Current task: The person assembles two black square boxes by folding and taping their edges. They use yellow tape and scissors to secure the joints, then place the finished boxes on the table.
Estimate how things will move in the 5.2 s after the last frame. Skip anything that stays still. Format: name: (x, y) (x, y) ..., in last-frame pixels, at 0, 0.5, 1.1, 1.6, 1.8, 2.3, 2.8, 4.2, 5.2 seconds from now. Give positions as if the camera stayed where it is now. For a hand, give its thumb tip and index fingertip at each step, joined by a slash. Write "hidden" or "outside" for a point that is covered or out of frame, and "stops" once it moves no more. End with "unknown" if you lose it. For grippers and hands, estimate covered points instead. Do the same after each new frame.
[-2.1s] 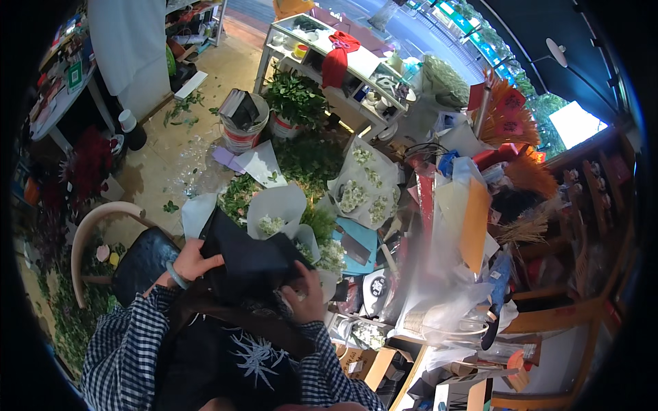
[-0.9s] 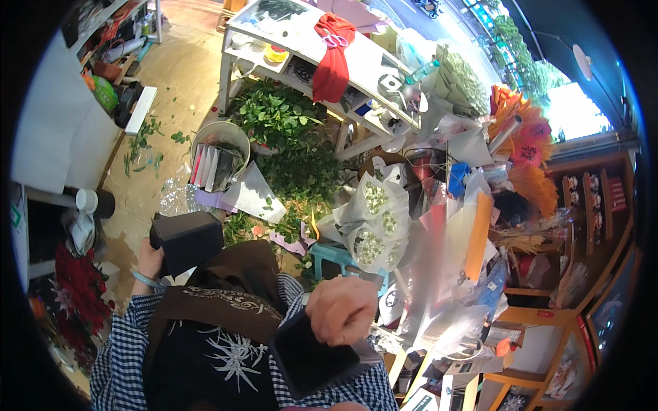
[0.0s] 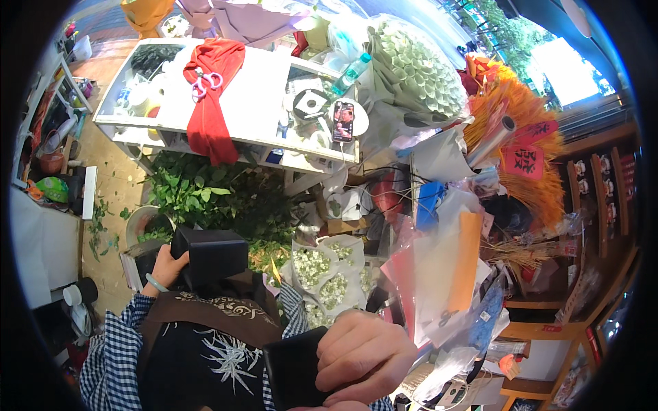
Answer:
black square plastic vase base: hidden hidden hidden hidden hidden hidden (264, 139) (273, 105) (273, 105)
black square plastic vase base: (212, 256) (217, 211) (223, 184) (246, 181) (256, 169) (265, 156) hidden (322, 157) (242, 146)
black square plastic vase top: hidden hidden hidden hidden hidden (257, 177) (263, 181) (302, 195) (230, 176)
black square plastic vase top: (298, 370) (243, 287) (294, 191) (354, 183) (332, 212) (320, 223) (322, 223) (346, 244) (304, 203)
red cloth: (211, 98) (211, 98) (211, 98) (211, 98) (211, 98) (211, 98) (211, 98) (220, 72) outside
left hand: (190, 252)/(182, 251) (199, 201)/(194, 203) (206, 174)/(203, 180) (230, 166)/(224, 171) (241, 165)/(236, 168) (254, 153)/(246, 158) (246, 134)/(234, 156) (225, 131)/(226, 113) (222, 154)/(244, 121)
right hand: (352, 393)/(330, 397) (325, 377)/(306, 367) (412, 224)/(386, 239) (396, 182)/(394, 187) (329, 156)/(323, 149) (304, 168)/(291, 159) (311, 170)/(282, 170) (340, 183)/(315, 189) (268, 155)/(247, 170)

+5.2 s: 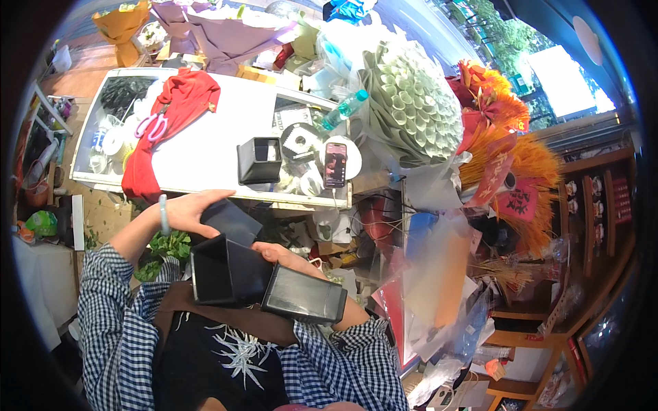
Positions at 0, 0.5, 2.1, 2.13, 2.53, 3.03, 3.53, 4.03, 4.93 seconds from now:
black square plastic vase base: (232, 222) (239, 231) (184, 156) stops
black square plastic vase top: (228, 271) (223, 271) (155, 116) (158, 114) (203, 113) (279, 128) (281, 129) (277, 132) (251, 147)
black square plastic vase top: (304, 295) (299, 294) (307, 289) (307, 289) (306, 289) (306, 279) (310, 272) (318, 189) (278, 212)
left hand: (214, 239)/(231, 192) (224, 240)/(251, 214) (162, 135)/(130, 106) (163, 132)/(132, 102) (206, 127)/(175, 83) (272, 148)/(264, 92) (273, 154)/(273, 106) (271, 155)/(268, 107) (242, 106)/(242, 88)
right hand: (264, 252)/(243, 256) (254, 252)/(233, 252) (273, 242)/(252, 245) (273, 242)/(252, 245) (278, 239)/(264, 240) (302, 225)/(290, 222) (310, 218)/(299, 214) (309, 126)/(311, 129) (274, 151)/(279, 151)

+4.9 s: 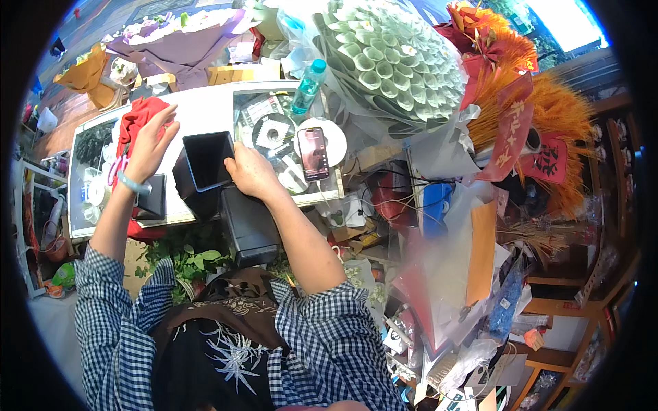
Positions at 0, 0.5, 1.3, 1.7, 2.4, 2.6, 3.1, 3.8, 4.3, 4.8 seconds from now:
black square plastic vase base: (195, 197) (200, 207) (223, 182) (202, 182) (187, 196) stops
black square plastic vase top: (205, 164) (223, 208) (254, 227) (245, 174) (203, 152) (209, 155) (209, 160) (206, 161) stops
black square plastic vase top: (250, 226) (262, 269) (287, 283) (289, 236) (256, 207) (256, 212) (252, 211) (245, 218) (244, 226) (235, 219)
left hand: (176, 129)/(175, 109) (186, 212)/(188, 189) (220, 202)/(211, 163) (208, 199)/(193, 155) (172, 115)/(178, 90) (207, 109)/(213, 91) (226, 123)/(223, 127) (219, 129)/(213, 138) (218, 134)/(212, 142) (216, 128)/(208, 136)
right hand: (228, 162)/(238, 159) (244, 205)/(255, 202) (281, 222)/(298, 230) (280, 166)/(285, 172) (233, 143)/(249, 144) (235, 146)/(251, 147) (226, 148)/(242, 144) (230, 151)/(235, 141) (230, 157)/(238, 148) (225, 153)/(239, 147)

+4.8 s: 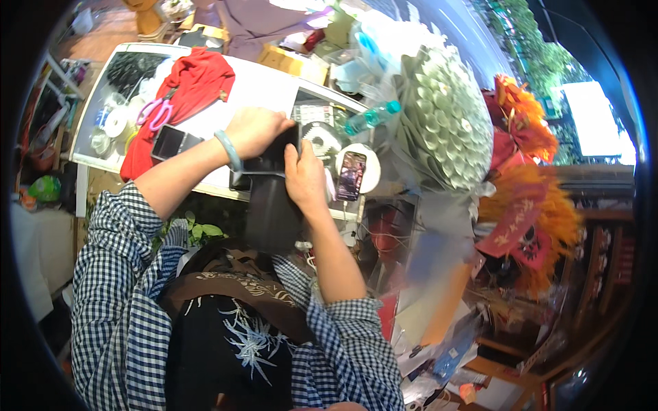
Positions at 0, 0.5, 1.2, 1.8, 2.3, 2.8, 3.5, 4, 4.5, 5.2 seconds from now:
black square plastic vase base: (175, 146) (175, 146) (173, 148) (225, 180) (222, 191) (229, 204) (224, 197) (225, 197) (210, 177) (206, 177)
black square plastic vase top: (270, 152) (288, 117) stops
black square plastic vase top: (273, 214) (262, 254) (260, 265) (261, 262) (250, 231) (214, 168) (212, 162) (212, 162) (227, 157) (221, 143)
left hand: (291, 123)/(276, 125) (263, 88)/(261, 71) (179, 174)/(172, 162) (218, 195)/(212, 170) (247, 269)/(228, 203) (220, 189)/(214, 156) (225, 193)/(217, 167) (224, 193)/(218, 169) (227, 188)/(206, 153) (232, 182)/(193, 149)
right hand: (289, 150)/(299, 147) (279, 239)/(279, 242) (284, 221)/(281, 232) (252, 253)/(263, 260) (254, 218)/(260, 218) (242, 161)/(268, 134) (240, 161)/(244, 145) (240, 161)/(245, 146) (237, 190)/(238, 185) (210, 171)/(210, 167)

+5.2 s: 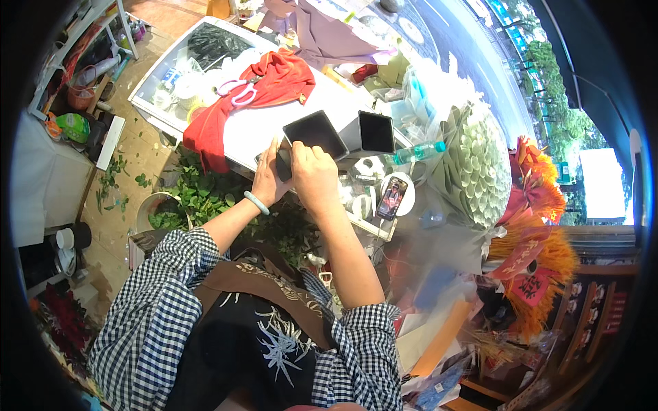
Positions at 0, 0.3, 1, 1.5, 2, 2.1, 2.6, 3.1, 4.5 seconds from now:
black square plastic vase top: (315, 138) (315, 139) (300, 138) (332, 148) (326, 158) (327, 162) (326, 162) (296, 131) hidden
left hand: (296, 177)/(272, 136) (296, 179)/(269, 136) (288, 112)/(304, 67) (333, 165)/(337, 146) (329, 167)/(330, 148) (328, 171)/(330, 151) (328, 175)/(331, 154) (310, 123)/(314, 100) (335, 144)/(326, 133)
right hand: (295, 159)/(298, 155) (296, 162)/(298, 154) (278, 158)/(313, 119) (269, 142)/(281, 105) (261, 157)/(272, 115) (262, 159)/(272, 117) (262, 162)/(271, 120) (277, 145)/(296, 107) (280, 131)/(285, 120)

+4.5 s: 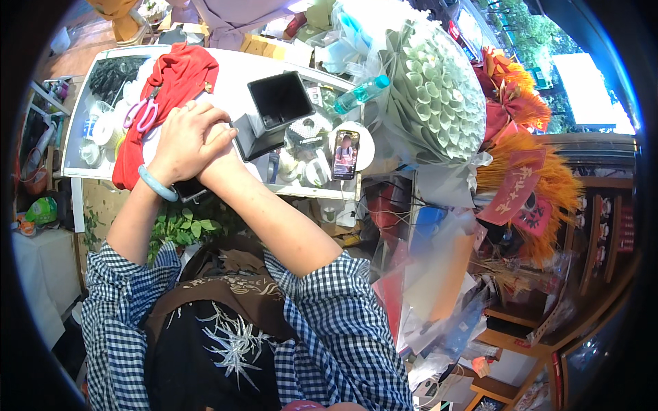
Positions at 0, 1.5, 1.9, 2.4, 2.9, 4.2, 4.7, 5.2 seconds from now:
black square plastic vase base: (191, 189) (200, 202) (188, 199) (174, 195) (197, 262) (214, 309) (195, 270) (198, 147)
black square plastic vase top: hidden hidden hidden (190, 139) (193, 159) (217, 217) (171, 178) (194, 99)
left hand: (232, 135)/(222, 124) (232, 148)/(223, 113) (223, 159)/(214, 122) (180, 195)/(148, 149) (175, 217)/(197, 197) (209, 258)/(230, 241) (176, 223)/(188, 204) (201, 139)/(173, 111)
right hand: (179, 143)/(181, 128) (187, 146)/(182, 125) (184, 155)/(179, 137) (194, 126)/(195, 111) (207, 87)/(210, 84) (221, 186)/(230, 180) (228, 172)/(238, 141) (588, 287)/(594, 256)

